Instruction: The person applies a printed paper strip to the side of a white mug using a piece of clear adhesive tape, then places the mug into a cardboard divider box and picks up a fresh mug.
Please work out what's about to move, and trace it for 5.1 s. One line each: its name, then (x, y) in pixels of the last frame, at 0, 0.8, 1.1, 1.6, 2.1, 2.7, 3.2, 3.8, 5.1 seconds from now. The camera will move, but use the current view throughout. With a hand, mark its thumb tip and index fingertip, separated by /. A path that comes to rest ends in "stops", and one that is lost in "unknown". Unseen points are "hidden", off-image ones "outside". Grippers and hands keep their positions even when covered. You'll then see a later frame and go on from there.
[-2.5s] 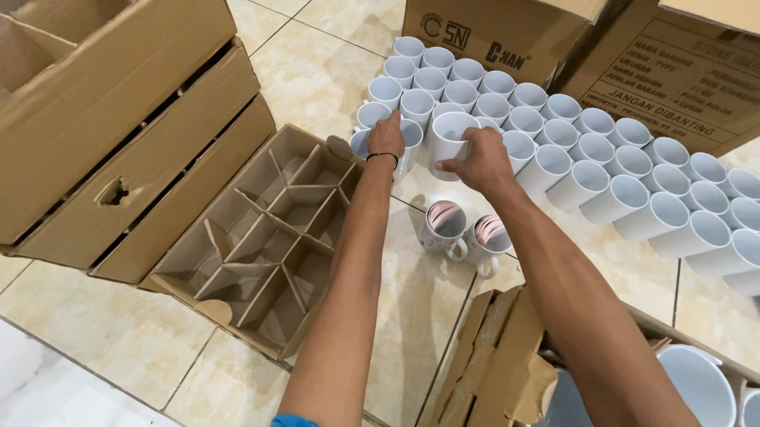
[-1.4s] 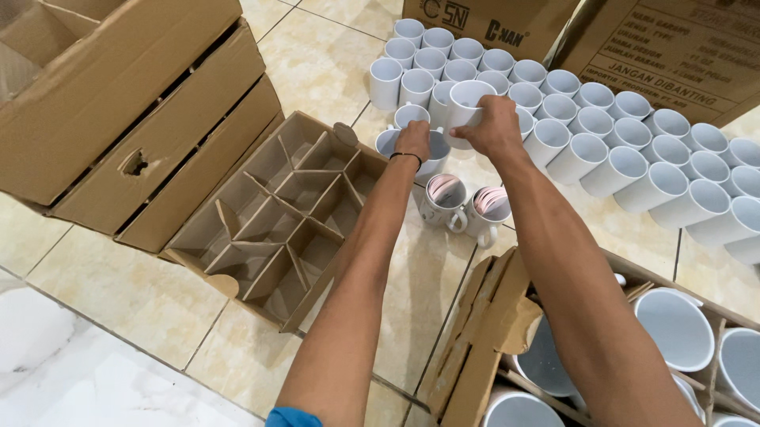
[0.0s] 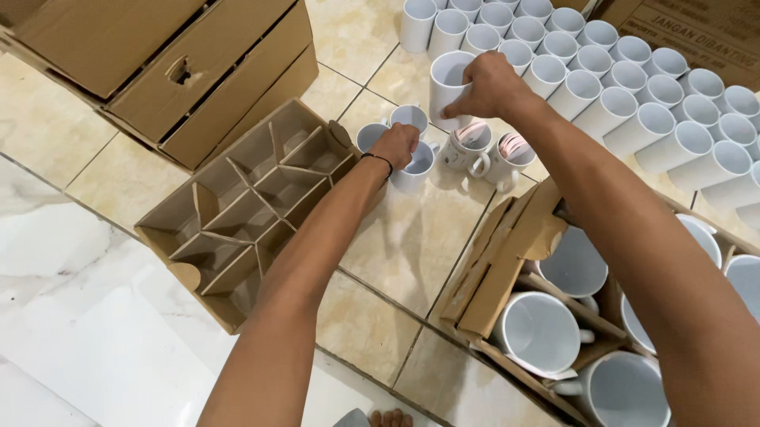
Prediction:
white ceramic mug: (451, 89) (433, 130) (422, 127) (443, 106) (536, 91) (472, 82) (483, 89) (494, 94) outside
bunch of three white mugs: (399, 145) (396, 160) stops
pink printed paper strip: hidden hidden hidden hidden hidden (511, 140) (510, 142) (546, 93) outside
left hand: (399, 152)/(412, 151) (395, 153)/(408, 114) (414, 166)/(415, 125) (450, 126)/(427, 80) (554, 87)/(531, 32) (481, 59)/(445, 65) (495, 67)/(476, 85) (500, 63)/(475, 84) outside
right hand: (442, 118)/(486, 93) (415, 153)/(445, 139) (411, 154)/(431, 142) (440, 135)/(481, 66) (585, 67)/(543, 77) (527, 140)/(520, 128) (525, 143)/(530, 140) (569, 84)/(570, 89) outside

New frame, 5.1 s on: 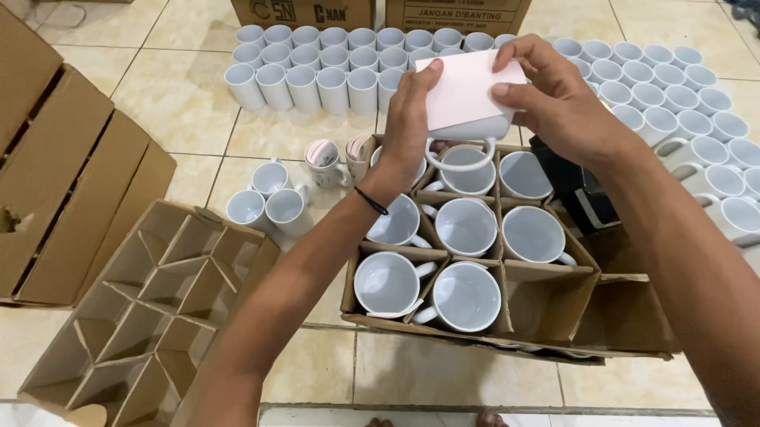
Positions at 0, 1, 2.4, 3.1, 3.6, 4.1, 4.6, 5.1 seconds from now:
white ceramic mug: (465, 104) (538, 128) (491, 126) (496, 131) (499, 136) (509, 138) (529, 138) (538, 147)
pink printed paper strip: (470, 88) (545, 94) (612, 76) (495, 142) (496, 149) (506, 148) (529, 137) (539, 141)
left hand: (436, 63)/(441, 84) (517, 133)/(521, 102) (458, 103)/(469, 97) (463, 122)/(479, 113) (460, 136)/(480, 108) (467, 131)/(492, 118) (489, 141)/(464, 89) (512, 171)/(503, 109)
right hand: (495, 88)/(498, 72) (570, 96)/(533, 119) (624, 105)/(657, 75) (514, 167)/(510, 143) (521, 177)/(524, 144) (529, 187)/(534, 130) (556, 178)/(560, 119) (571, 176)/(566, 119)

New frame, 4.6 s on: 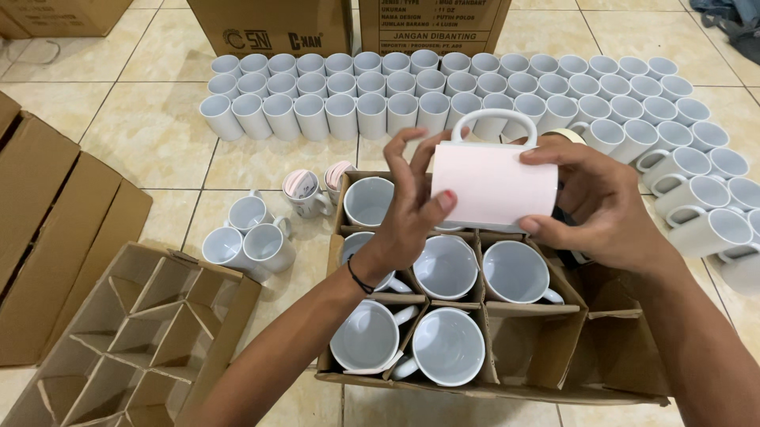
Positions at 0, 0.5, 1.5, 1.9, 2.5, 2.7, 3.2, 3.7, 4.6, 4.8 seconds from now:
white ceramic mug: (494, 185) (505, 192) (492, 181) (504, 191) (523, 189) (519, 189) (517, 192) (516, 191) (507, 186) (503, 183)
pink printed paper strip: (494, 184) (505, 186) (492, 172) (505, 183) (525, 182) (522, 180) (520, 184) (518, 185) (510, 183) (505, 176)
small piece of adhesive tape: hidden hidden hidden (616, 222) (634, 232) (639, 243) (626, 245) (561, 227) (513, 215) (510, 213)
left hand: (451, 191)/(424, 134) (477, 222)/(464, 156) (464, 205)/(457, 147) (484, 216)/(473, 159) (519, 214)/(496, 155) (514, 211)/(491, 155) (511, 215)/(492, 156) (508, 215)/(486, 157) (499, 212)/(478, 154) (492, 207)/(469, 151)
right hand: (525, 225)/(525, 163) (541, 220)/(533, 160) (626, 161)/(618, 132) (616, 218)/(612, 237) (641, 236)/(660, 216) (645, 241)/(671, 236) (632, 250)/(673, 244) (564, 230)/(612, 245) (528, 210)/(567, 236) (515, 207)/(562, 221)

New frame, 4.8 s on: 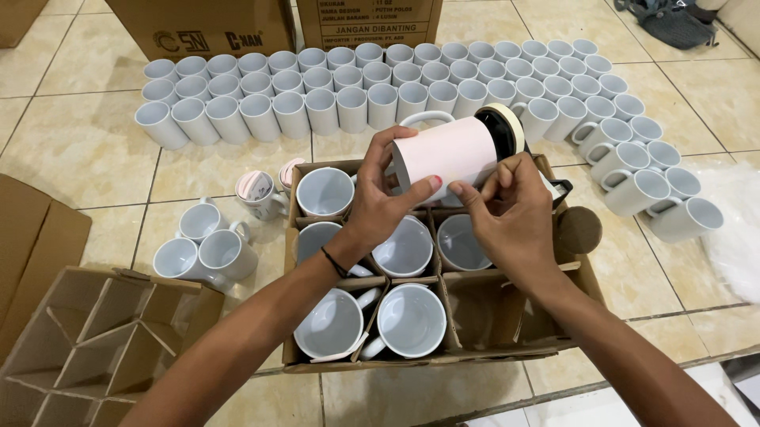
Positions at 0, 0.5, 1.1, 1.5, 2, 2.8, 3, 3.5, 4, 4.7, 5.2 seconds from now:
white ceramic mug: (444, 159) (455, 167) (441, 156) (446, 153) (447, 150) (446, 147) (446, 147) (448, 146) (449, 142) (456, 155) (459, 173)
pink printed paper strip: (445, 152) (455, 153) (440, 142) (446, 148) (447, 145) (445, 144) (446, 144) (448, 143) (448, 139) (457, 158) (460, 183)
left hand: (436, 182)/(410, 132) (436, 184)/(422, 133) (425, 176)/(402, 126) (435, 187)/(401, 131) (437, 193)/(402, 132) (438, 192)/(400, 130) (441, 194)/(401, 131) (443, 186)/(407, 126) (442, 182)/(407, 123) (446, 197)/(420, 138) (423, 168)/(420, 125)
right hand: (458, 181)/(500, 188) (444, 182)/(527, 121) (475, 166)/(508, 121) (459, 185)/(509, 116) (467, 179)/(519, 109) (473, 180)/(520, 114) (456, 190)/(513, 110) (455, 188)/(507, 117) (451, 183)/(503, 113) (520, 137)/(497, 119) (499, 148)/(482, 142)

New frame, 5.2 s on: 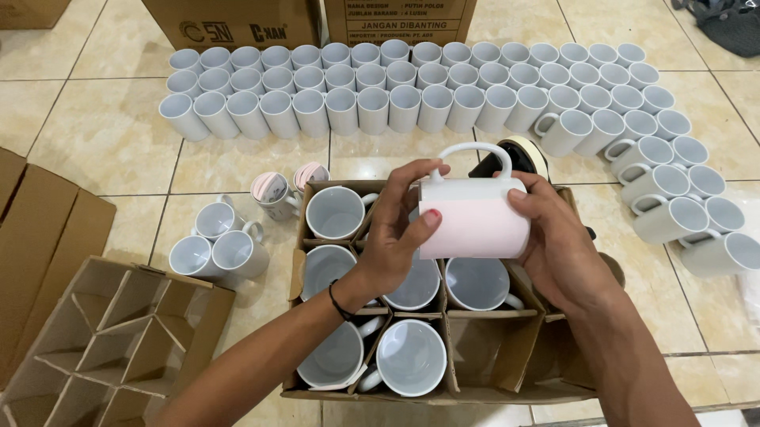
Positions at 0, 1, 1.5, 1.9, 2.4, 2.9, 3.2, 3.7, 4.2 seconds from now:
white ceramic mug: (473, 217) (450, 214) (451, 219) (449, 219) (448, 218) (448, 222) (450, 244) (448, 262) (450, 263)
pink printed paper strip: (473, 228) (450, 225) (451, 229) (449, 229) (448, 228) (448, 231) (444, 256) (444, 269) (445, 271)
small piece of adhesive tape: hidden (567, 230) (580, 224) (587, 234) (582, 251) (628, 274) (465, 252) (450, 244) (453, 246)
left hand: (432, 215)/(434, 163) (419, 203)/(425, 179) (421, 208)/(426, 182) (422, 208)/(425, 184) (418, 208)/(424, 184) (420, 206)/(428, 185) (432, 215)/(448, 195) (439, 223)/(458, 218) (441, 229)/(466, 214)
right hand: (518, 193)/(502, 178) (573, 230)/(567, 223) (584, 220)/(575, 234) (598, 230)/(620, 228) (586, 253)/(608, 265) (639, 277)/(688, 272) (479, 251)/(500, 239) (452, 242)/(456, 236) (457, 245)/(469, 233)

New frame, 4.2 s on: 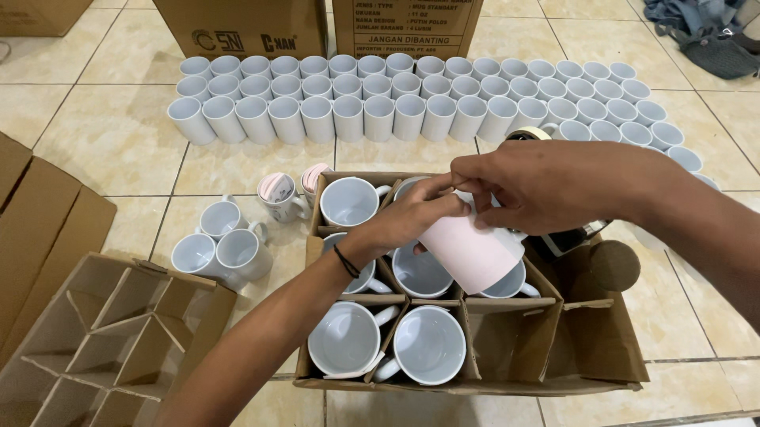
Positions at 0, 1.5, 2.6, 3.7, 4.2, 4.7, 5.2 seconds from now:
right hand: (481, 223)/(494, 211) (480, 224)/(479, 199) stops

